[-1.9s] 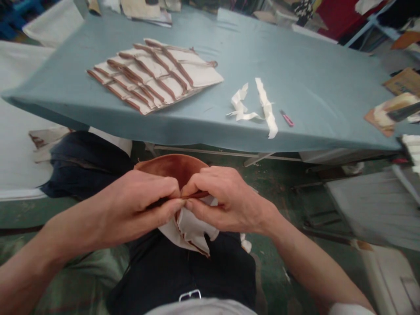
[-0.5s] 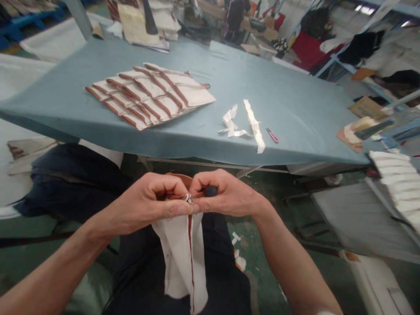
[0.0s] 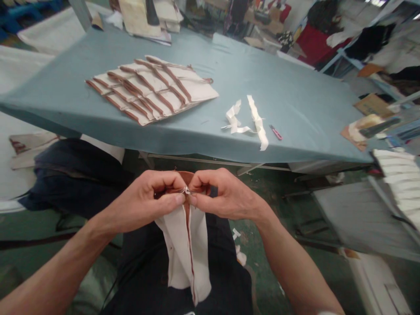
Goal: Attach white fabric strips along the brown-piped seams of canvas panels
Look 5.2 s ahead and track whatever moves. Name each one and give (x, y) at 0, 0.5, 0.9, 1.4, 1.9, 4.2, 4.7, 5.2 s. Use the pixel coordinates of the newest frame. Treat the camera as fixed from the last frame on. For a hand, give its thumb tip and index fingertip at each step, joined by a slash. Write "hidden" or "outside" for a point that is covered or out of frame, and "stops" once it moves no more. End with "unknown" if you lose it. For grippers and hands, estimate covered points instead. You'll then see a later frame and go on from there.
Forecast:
canvas panel with brown piping: (185, 238) (187, 239) (189, 238) (184, 239) (186, 242) (193, 228) (188, 195) (200, 178)
left hand: (186, 199)/(178, 207) (179, 196)/(178, 211) (182, 199)/(182, 213) (180, 197)/(178, 211) (176, 200)/(178, 215) unknown
right hand: (188, 200)/(198, 201) (187, 200)/(187, 193) (196, 194)/(194, 198) (189, 201)/(195, 200) (193, 198)/(191, 204) (191, 193)/(199, 194) (189, 182)/(197, 179) (196, 167)/(199, 166)

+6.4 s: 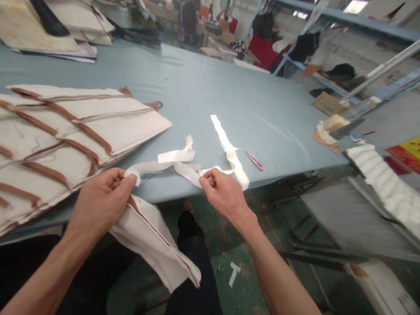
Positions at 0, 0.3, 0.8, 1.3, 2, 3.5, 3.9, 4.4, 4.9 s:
canvas panel with brown piping: (151, 241) (137, 259) (131, 261) (122, 270) (115, 263) hidden (154, 244) (164, 213) (164, 214)
tangled white fabric strip: (178, 157) (172, 158) (171, 161) (179, 148) (182, 143) (189, 142) (187, 140) (190, 142) (181, 141)
left hand: (139, 178)/(134, 187) (142, 183)/(135, 195) (138, 185)/(133, 198) (118, 198)/(114, 211) (108, 197)/(102, 207) unknown
right hand: (204, 177)/(207, 183) (190, 169)/(196, 158) (183, 149)/(182, 153) (202, 126)/(201, 132) (204, 116)/(201, 119) (199, 79)/(203, 106) (207, 81)/(205, 112) (204, 90)/(206, 112) (206, 120)/(208, 122)

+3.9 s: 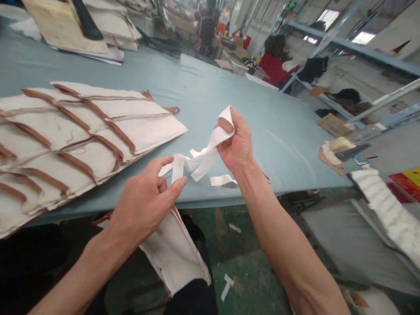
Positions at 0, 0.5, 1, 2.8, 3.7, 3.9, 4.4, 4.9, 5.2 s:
canvas panel with brown piping: (169, 245) (174, 215) (173, 216) hidden (148, 256) (145, 253) (137, 262) (125, 299) (108, 314)
tangled white fabric strip: (210, 149) (207, 150) (197, 148) (199, 138) (196, 139) stops
white fabric strip: hidden hidden hidden hidden (141, 186) (148, 186) (181, 177) (188, 166) (206, 156)
short white fabric strip: hidden hidden hidden hidden (144, 202) (145, 201) (151, 198) (135, 224) (111, 240)
left hand: (182, 176)/(172, 163) (178, 165)/(172, 161) (176, 163)/(173, 169) unknown
right hand: (235, 99)/(226, 124) (225, 104)/(224, 123) (221, 130)/(222, 132) (205, 135)/(206, 137) (128, 221)/(147, 214) (129, 216)/(157, 217) (187, 173)/(188, 183) (199, 149)/(207, 153) (205, 146)/(206, 149)

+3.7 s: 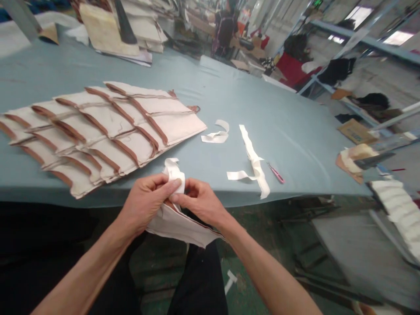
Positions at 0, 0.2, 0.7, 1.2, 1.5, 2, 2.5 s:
canvas panel with brown piping: (180, 225) (180, 222) (171, 229) (163, 254) (150, 264) (147, 268) (144, 312)
white fabric strip: (173, 170) (178, 171) (204, 166) (208, 158) (223, 151) (211, 155) (211, 155)
short white fabric strip: (177, 182) (179, 181) (181, 180) (167, 200) (149, 211) (145, 225) (138, 243)
left hand: (184, 181)/(177, 190) (183, 180)/(176, 193) (180, 190)/(168, 205) (167, 208)/(154, 227) (156, 220)/(145, 237) (140, 224)/(144, 236) (132, 258)/(142, 251)
right hand: (167, 195)/(176, 194) (170, 190)/(185, 197) (211, 163)/(210, 171) (219, 143)/(226, 148) (224, 142)/(224, 144) (222, 146)/(229, 158) (148, 250)/(147, 249)

